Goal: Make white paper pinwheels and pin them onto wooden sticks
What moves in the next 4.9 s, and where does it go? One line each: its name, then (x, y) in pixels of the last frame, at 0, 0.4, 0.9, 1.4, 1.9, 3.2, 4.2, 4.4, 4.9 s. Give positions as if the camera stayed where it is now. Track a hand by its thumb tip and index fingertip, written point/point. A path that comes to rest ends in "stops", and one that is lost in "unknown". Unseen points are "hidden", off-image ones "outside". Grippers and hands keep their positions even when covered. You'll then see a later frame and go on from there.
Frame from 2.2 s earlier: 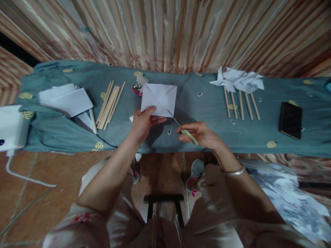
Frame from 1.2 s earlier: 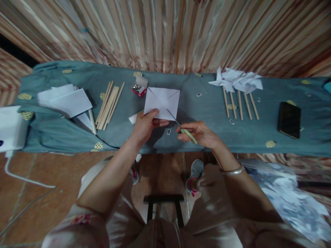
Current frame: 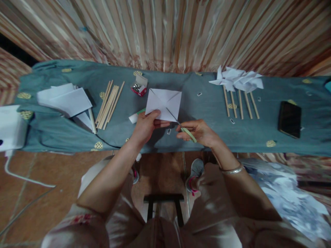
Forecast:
white paper square with diagonal cuts: (163, 105) (164, 105) (164, 104) (168, 106) (180, 113) (177, 114) stops
green-handled scissors: (181, 126) (181, 126) (184, 127) (200, 126) (208, 115) (203, 113) (208, 113) stops
green and white glue stick: (140, 114) (140, 114) (140, 114) (140, 114) (140, 114) (144, 111) (189, 118) (191, 115) (195, 105)
white glue stick cap: (133, 118) (133, 118) (133, 118) (133, 118) (133, 118) (133, 118) (175, 130) (175, 126) (155, 116)
left hand: (162, 112)/(164, 111) (162, 112)/(163, 111) (162, 111)/(163, 110) (166, 113)/(168, 112) (181, 119)/(183, 120) (140, 118)/(138, 113) (179, 126)/(176, 129) (178, 124)/(175, 126) (158, 120)/(161, 113)
right hand: (175, 138)/(178, 134) (174, 138)/(178, 134) (176, 139)/(180, 136) (192, 132)/(197, 129) (208, 123)/(213, 111) (205, 116)/(202, 113) (178, 126)/(172, 121) (183, 118)/(179, 117) (193, 103)/(187, 110)

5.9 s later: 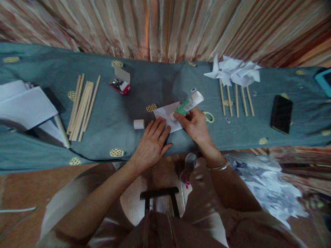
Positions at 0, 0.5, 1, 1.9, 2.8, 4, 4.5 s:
green and white glue stick: (188, 104) (184, 103) (184, 102) (181, 106) (185, 102) (186, 101) (192, 99)
right hand: (174, 114)/(179, 114) (171, 113)/(179, 116) (170, 114)/(177, 116) (169, 119)/(176, 118) (173, 115)/(178, 115) (172, 112)/(178, 113) (177, 107)/(182, 112)

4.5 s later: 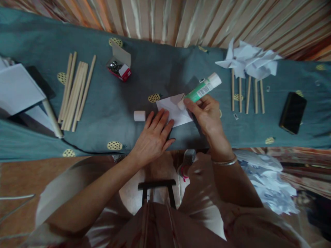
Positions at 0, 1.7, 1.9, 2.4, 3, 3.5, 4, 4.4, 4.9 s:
green and white glue stick: (201, 90) (212, 88) (213, 91) (196, 101) (179, 107) (172, 112) (138, 97) (132, 99) (130, 100)
white glue stick cap: (139, 116) (139, 116) (139, 116) (144, 116) (153, 115) (152, 118) (122, 109) (120, 112) (115, 112)
left hand: (175, 141)/(173, 123) (174, 140)/(174, 123) (174, 140)/(178, 120) (147, 120)/(149, 110) (158, 121)/(156, 107) (157, 123)/(158, 111) (136, 108)/(132, 101) (137, 113)/(131, 95) (162, 123)/(166, 118)
right hand: (184, 98)/(188, 105) (189, 100)/(194, 103) (200, 94)/(199, 99) (191, 103)/(186, 103) (178, 110)/(177, 107) (166, 114)/(166, 112) (180, 114)/(176, 113) (177, 126)/(175, 120) (177, 125)/(174, 126)

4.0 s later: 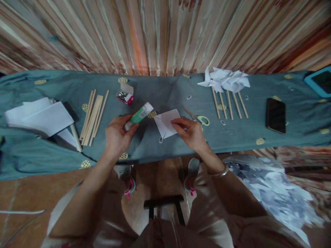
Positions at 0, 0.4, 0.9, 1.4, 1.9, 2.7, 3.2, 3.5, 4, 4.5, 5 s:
white paper square with diagonal cuts: (168, 123) (169, 123) (168, 121) (169, 121) (169, 121) (173, 127) (175, 128) (173, 129) stops
green and white glue stick: (140, 115) (136, 117) stops
left hand: (138, 123)/(135, 118) (139, 127)/(134, 114) (160, 134)/(163, 130) (160, 132)/(164, 130) (162, 131)/(163, 132) (167, 142)/(168, 139) (170, 139)/(173, 132) (171, 147)/(172, 145) (171, 146)/(172, 142) (171, 146)/(176, 140) (172, 147)/(176, 142)
right hand: (173, 125)/(170, 124) (172, 135)/(171, 130) (172, 134)/(170, 135) (173, 134)/(171, 135) (171, 137)/(170, 134) (177, 141)/(172, 140) (181, 135)/(178, 137) (178, 141)/(174, 142) (178, 138)/(175, 141) (177, 136)/(175, 135) (177, 134)/(175, 132)

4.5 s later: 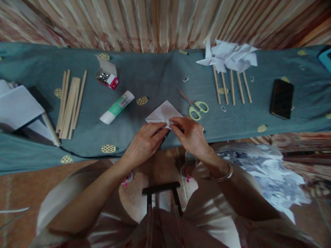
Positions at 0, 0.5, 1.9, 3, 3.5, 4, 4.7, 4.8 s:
white paper square with diagonal cuts: (164, 117) (164, 116) (163, 117) (155, 113) (155, 113) (154, 114) (150, 116) (149, 116)
left hand: (164, 137)/(169, 130) (165, 138)/(170, 132) (166, 137)/(170, 131) (136, 122)/(146, 117) (156, 127)/(159, 126) (152, 126)/(155, 125) (152, 135)/(156, 135) (152, 135)/(156, 135)
right hand: (171, 125)/(168, 124) (171, 123)/(169, 120) (172, 125)/(164, 125) (175, 123)/(167, 116) (173, 123)/(163, 117) (165, 127)/(160, 124) (161, 123)/(159, 125) (160, 122)/(158, 124)

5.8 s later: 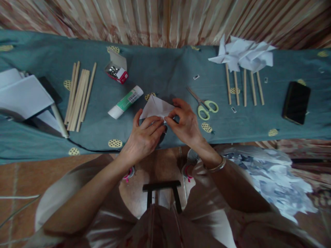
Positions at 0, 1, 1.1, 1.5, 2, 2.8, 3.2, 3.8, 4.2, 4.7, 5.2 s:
white paper square with diagonal cuts: (157, 112) (156, 111) (155, 111) (157, 110) (158, 111) (160, 115) (160, 115) (160, 122) (159, 121) stops
left hand: (161, 133)/(168, 129) (162, 132)/(167, 130) (162, 132)/(167, 129) (162, 132)/(167, 129) (165, 133)/(166, 125) (152, 125)/(159, 124) (152, 126)/(160, 124) (151, 136)/(163, 129) (153, 143)/(165, 137) (156, 145)/(165, 139) (156, 145)/(165, 139)
right hand: (166, 117)/(168, 120) (164, 119)/(154, 121) (162, 119)/(154, 121) (173, 115)/(161, 111) (176, 109)/(171, 102) (178, 126)/(170, 115) (171, 126)/(164, 120) (166, 130)/(160, 131) (165, 128)/(164, 128) (164, 130)/(163, 133) (164, 130)/(164, 136)

